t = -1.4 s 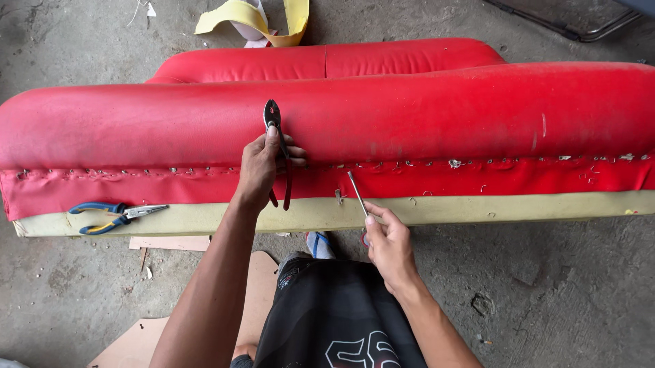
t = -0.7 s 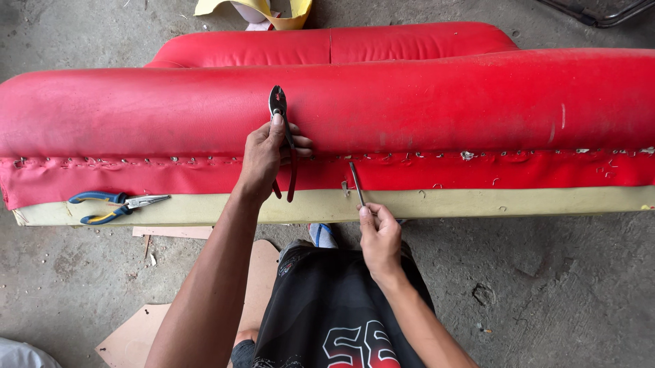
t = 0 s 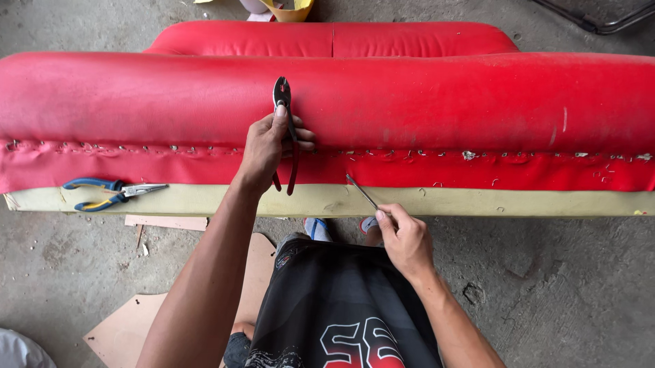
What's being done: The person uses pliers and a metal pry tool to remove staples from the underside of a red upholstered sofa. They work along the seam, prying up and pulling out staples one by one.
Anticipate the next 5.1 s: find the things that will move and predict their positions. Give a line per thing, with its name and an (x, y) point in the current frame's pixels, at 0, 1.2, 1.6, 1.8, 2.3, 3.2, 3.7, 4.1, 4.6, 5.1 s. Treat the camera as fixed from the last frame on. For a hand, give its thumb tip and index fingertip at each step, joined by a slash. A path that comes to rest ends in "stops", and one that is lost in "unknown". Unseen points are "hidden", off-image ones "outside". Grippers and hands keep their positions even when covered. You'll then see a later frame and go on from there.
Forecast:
metal pry tool (flat screwdriver): (376, 206) (391, 186) (391, 180) (383, 182) (391, 181) (383, 206) (389, 196) (388, 194) (388, 185) (385, 189)
right hand: (379, 213)/(380, 209) (396, 188)/(398, 189) (396, 185)/(400, 185) (385, 182)/(387, 183) (398, 186)/(402, 182) (383, 210)/(374, 215) (402, 209)/(395, 188) (409, 210)/(394, 186) (402, 190)/(395, 182) (390, 197)/(388, 188)

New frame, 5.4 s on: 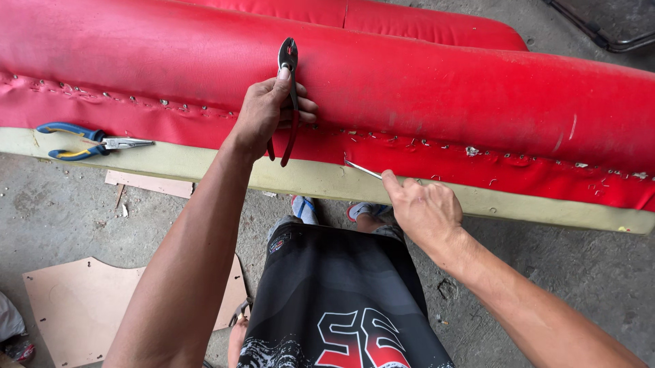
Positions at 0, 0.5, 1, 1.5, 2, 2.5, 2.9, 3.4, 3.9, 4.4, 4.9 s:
red-handled pliers: (291, 92) (293, 96) (291, 91) (294, 114) (307, 196) (320, 162) (318, 167) (316, 174) (312, 175) (328, 160) (318, 170)
metal pry tool (flat screwdriver): (383, 178) (380, 183) (377, 189) (373, 189) (374, 209) (403, 237) (395, 241) (402, 239) (396, 233) (401, 243) (387, 237)
left hand: (287, 57)/(309, 87) (289, 67)/(307, 94) (286, 59)/(307, 87) (291, 85)/(311, 108) (316, 184)/(318, 197) (314, 170)/(305, 174) (305, 176)/(300, 174) (318, 179)/(300, 184) (304, 188)/(299, 186) (304, 172)/(304, 176) (317, 178)/(299, 183)
right hand: (399, 191)/(391, 170) (393, 199)/(389, 182) (377, 190)/(368, 204) (373, 182)/(372, 190) (374, 218)/(361, 222) (402, 246)/(389, 246) (392, 250)/(381, 248) (397, 250)/(387, 248) (391, 243)/(381, 240) (396, 252)/(386, 249) (383, 246)/(374, 243)

